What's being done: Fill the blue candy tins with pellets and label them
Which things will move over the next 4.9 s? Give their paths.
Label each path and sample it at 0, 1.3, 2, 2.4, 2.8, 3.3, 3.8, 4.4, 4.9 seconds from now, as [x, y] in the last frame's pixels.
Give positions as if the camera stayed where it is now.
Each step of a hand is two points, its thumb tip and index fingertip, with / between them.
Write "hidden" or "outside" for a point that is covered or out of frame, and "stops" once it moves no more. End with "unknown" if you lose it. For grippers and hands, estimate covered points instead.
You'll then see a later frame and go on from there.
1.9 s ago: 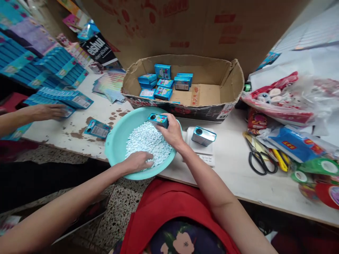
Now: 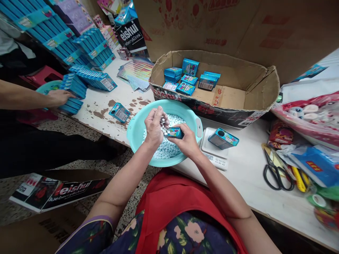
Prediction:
blue candy tin: [173, 133] [175, 131] [276, 170] [258, 175] [256, 173] [256, 175] [255, 176] [256, 177] [243, 151]
blue candy tin: [223, 139] [223, 139] [223, 139] [223, 139] [223, 139] [223, 139] [223, 139] [229, 140] [132, 93]
left hand: [161, 105]/[163, 116] [171, 128]/[167, 126] [172, 140]/[167, 139] [210, 133]/[208, 133] [217, 131]/[221, 132] [221, 130]/[228, 133] [198, 123]/[196, 123] [221, 140]/[230, 135] [136, 91]/[125, 86]
right hand: [169, 137]/[171, 130] [173, 137]/[174, 128] [274, 172]/[294, 167] [257, 176]/[268, 173] [255, 175]/[264, 172] [255, 175]/[265, 172] [252, 178]/[264, 175] [245, 174]/[253, 176] [238, 153]/[244, 147]

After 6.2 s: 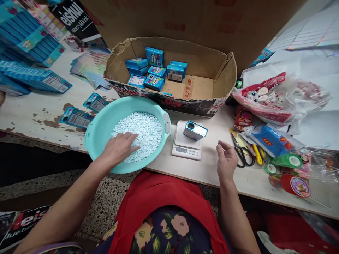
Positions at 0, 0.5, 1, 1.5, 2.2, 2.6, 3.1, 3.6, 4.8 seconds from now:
blue candy tin: [195, 131] [195, 131] [195, 131] [192, 127] [194, 132] [194, 132] [194, 132] [193, 130] [136, 134]
left hand: [137, 146]/[137, 137] [135, 144]/[133, 145] [171, 96]/[167, 111] [193, 89]/[189, 103] [153, 112]/[155, 118] [140, 129]/[141, 132] [145, 131]/[145, 135] [135, 155]/[139, 155] [120, 135]/[128, 130]
right hand: [219, 145]/[220, 142] [214, 145]/[217, 141] [200, 141]/[211, 130] [190, 130]/[195, 122] [204, 142]/[212, 131] [218, 151]/[222, 147] [198, 141]/[207, 130] [191, 137]/[197, 130] [139, 140]/[140, 134]

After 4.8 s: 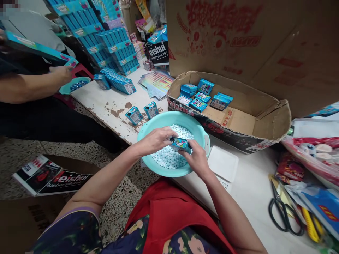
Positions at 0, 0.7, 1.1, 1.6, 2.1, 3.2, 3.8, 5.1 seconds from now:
blue candy tin: [181, 144] [132, 116] [131, 112] [135, 95] stops
blue candy tin: [151, 110] [151, 110] [151, 110] [151, 110] [146, 100] [142, 101] stops
blue candy tin: [134, 116] [134, 116] [138, 116] [140, 99] [140, 96] [138, 98] stops
blue candy tin: hidden hidden hidden hidden hidden [205, 116] [218, 116] [194, 144]
left hand: [171, 140]/[178, 138] [137, 120]/[131, 112] [138, 118]/[134, 112] [141, 97]/[136, 90] [147, 99]/[145, 92] [209, 113]/[209, 107] [202, 115]/[215, 119] [184, 158]/[182, 156]
right hand: [181, 150]/[183, 144] [183, 141]/[186, 134] [181, 142]/[182, 138] [181, 144]/[181, 140] [181, 145]/[182, 140] unknown

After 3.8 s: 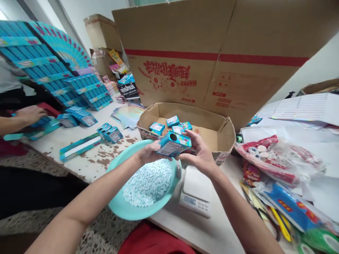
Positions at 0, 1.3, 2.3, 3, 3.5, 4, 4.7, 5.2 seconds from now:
blue candy tin: [174, 144] [164, 172] [149, 171] [161, 162] [166, 158] [163, 159] [148, 171] [149, 170]
left hand: [160, 146]/[175, 146] [160, 189]/[158, 188] [140, 152]/[138, 154] [146, 155]/[145, 155] [169, 182]/[168, 181] [148, 201]/[147, 199] [135, 153]/[135, 158] [139, 151]/[140, 155]
right hand: [180, 156]/[185, 132] [159, 172]/[168, 162] [144, 176]/[146, 167] [154, 166]/[159, 157] [162, 160]/[168, 152] [159, 162]/[165, 153] [143, 175]/[146, 166] [144, 175]/[149, 165]

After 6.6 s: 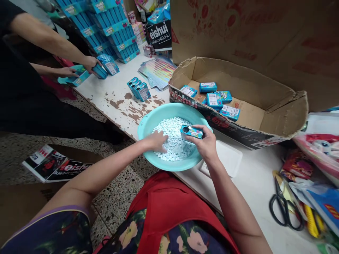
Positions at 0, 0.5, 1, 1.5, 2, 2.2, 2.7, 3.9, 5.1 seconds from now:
blue candy tin: [192, 133] [184, 136] [182, 137] [180, 137] [205, 141] [241, 156] [190, 136] [233, 155] [233, 155]
left hand: [167, 148]/[167, 140] [170, 118]/[168, 123] [180, 109]/[174, 119] [171, 109]/[170, 119] [176, 129]/[174, 127] [167, 153]/[167, 149] [176, 106]/[173, 119] [171, 145]/[168, 145] [175, 150]/[176, 145]
right hand: [186, 136]/[191, 127] [180, 140]/[183, 132] [177, 141]/[181, 133] [176, 142]/[181, 133] [201, 148]/[210, 136] [236, 159]/[248, 150] [188, 141]/[193, 132] [261, 171]/[268, 167] [249, 196]/[262, 193]

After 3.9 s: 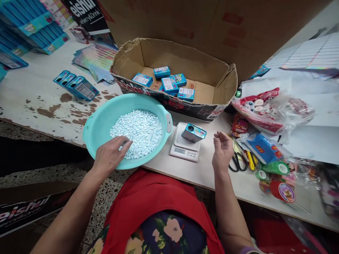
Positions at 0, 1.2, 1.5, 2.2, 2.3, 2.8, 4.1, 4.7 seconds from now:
blue candy tin: [194, 133] [194, 133] [196, 133] [154, 120] [152, 120] [148, 121] [193, 134] [193, 134]
left hand: [130, 143]/[129, 143] [139, 146]/[141, 140] [137, 141]/[138, 137] [122, 116]/[136, 116] [125, 116]/[135, 116] [126, 118]/[130, 119] [130, 145]/[132, 139] [133, 145]/[132, 141]
right hand: [213, 139]/[219, 134] [210, 162]/[219, 156] [193, 140]/[209, 124] [154, 124]/[150, 114] [148, 123]/[144, 113] [143, 125]/[140, 116] [218, 140]/[220, 136] [219, 140]/[219, 138]

